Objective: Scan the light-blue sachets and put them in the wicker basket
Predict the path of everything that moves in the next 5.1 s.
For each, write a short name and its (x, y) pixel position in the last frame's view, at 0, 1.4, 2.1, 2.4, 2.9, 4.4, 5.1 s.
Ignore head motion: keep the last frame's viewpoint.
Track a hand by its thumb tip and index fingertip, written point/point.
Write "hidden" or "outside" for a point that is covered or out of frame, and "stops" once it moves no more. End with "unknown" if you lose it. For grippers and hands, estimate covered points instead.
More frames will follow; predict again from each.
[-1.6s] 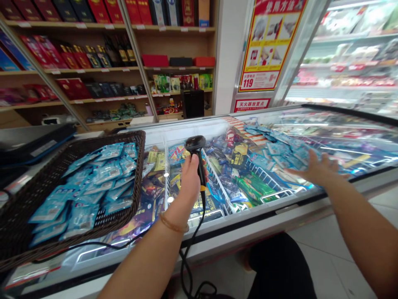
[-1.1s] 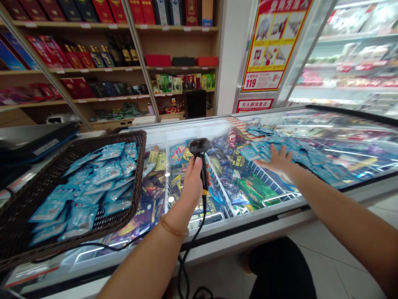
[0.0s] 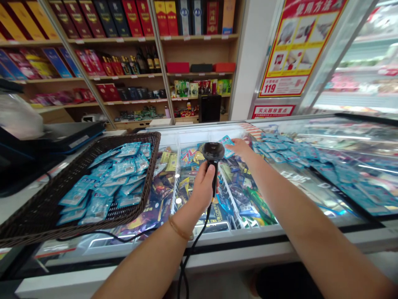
black handheld barcode scanner: (213, 158) (194, 144) (116, 143) (160, 141) (197, 158) (206, 160) (226, 164)
light-blue sachet: (226, 145) (210, 143) hidden hidden hidden hidden hidden
light-blue sachet: hidden hidden hidden hidden hidden (238, 151) (233, 136)
left hand: (216, 162)/(216, 167) (201, 147)/(201, 156) (116, 139)/(132, 153) (161, 138)/(169, 151) (198, 157)/(201, 167) (209, 162)/(209, 171) (227, 171)/(225, 176)
right hand: (224, 145)/(226, 144) (209, 138)/(211, 138) (137, 137)/(141, 137) (194, 136)/(193, 137) (255, 151)/(259, 147) (233, 156)/(240, 148) (234, 133)/(238, 140)

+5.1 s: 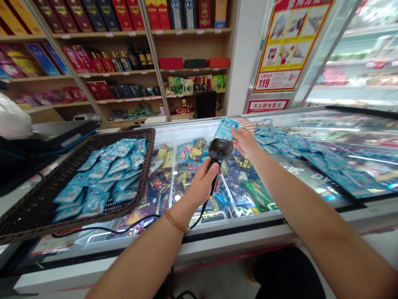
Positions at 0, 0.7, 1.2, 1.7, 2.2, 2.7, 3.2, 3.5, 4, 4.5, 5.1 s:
black handheld barcode scanner: (219, 155) (220, 154) (186, 143) (108, 133) (66, 128) (103, 125) (205, 138) (202, 141) (203, 145) stops
light-blue sachet: (226, 130) (228, 129) (212, 136) (172, 132) (127, 129) hidden hidden hidden hidden hidden hidden
light-blue sachet: hidden hidden hidden hidden hidden hidden hidden hidden hidden (255, 139) (229, 148)
left hand: (220, 162)/(219, 167) (222, 164)/(221, 170) (191, 148)/(194, 156) (117, 138)/(131, 144) (60, 122)/(82, 133) (95, 119)/(113, 129) (207, 136)/(209, 147) (205, 140)/(205, 150) (206, 144)/(206, 153) (204, 144)/(204, 154) (203, 145)/(204, 154)
right hand: (227, 126)/(231, 134) (229, 124)/(230, 129) (211, 131)/(214, 135) (129, 121)/(136, 124) (131, 127)/(129, 125) (166, 130)/(164, 128) (249, 139)/(247, 135) (266, 145)/(265, 140) (263, 145)/(263, 141) (257, 143)/(262, 142) (232, 153)/(233, 154)

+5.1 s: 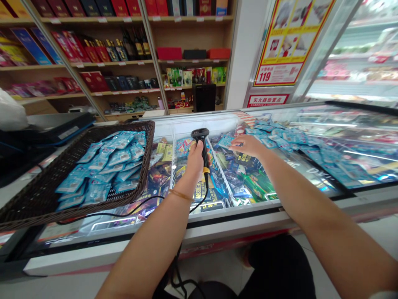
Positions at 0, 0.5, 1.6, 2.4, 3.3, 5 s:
black handheld barcode scanner: (201, 140) (208, 137) (217, 138) (129, 112) (211, 133) (212, 141)
light-blue sachet: (228, 142) (224, 131) (222, 117) (161, 122) hidden hidden
left hand: (202, 138)/(204, 147) (209, 137)/(209, 146) (219, 141)/(217, 147) (127, 109)/(138, 121) (207, 133)/(210, 145) (206, 145)/(213, 151)
right hand: (230, 147)/(231, 147) (218, 131)/(224, 127) (223, 113)/(226, 119) (162, 120)/(163, 118) unknown

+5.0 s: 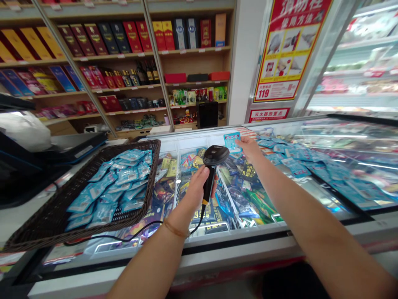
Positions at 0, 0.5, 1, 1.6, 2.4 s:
black handheld barcode scanner: (214, 161) (218, 163) (215, 162) (217, 163) (190, 150)
light-blue sachet: (233, 142) (228, 140) (224, 138) (218, 137) (208, 142)
left hand: (209, 166)/(215, 170) (215, 170)/(218, 175) (213, 169)/(215, 172) (214, 171)/(218, 171) (191, 147)/(195, 159)

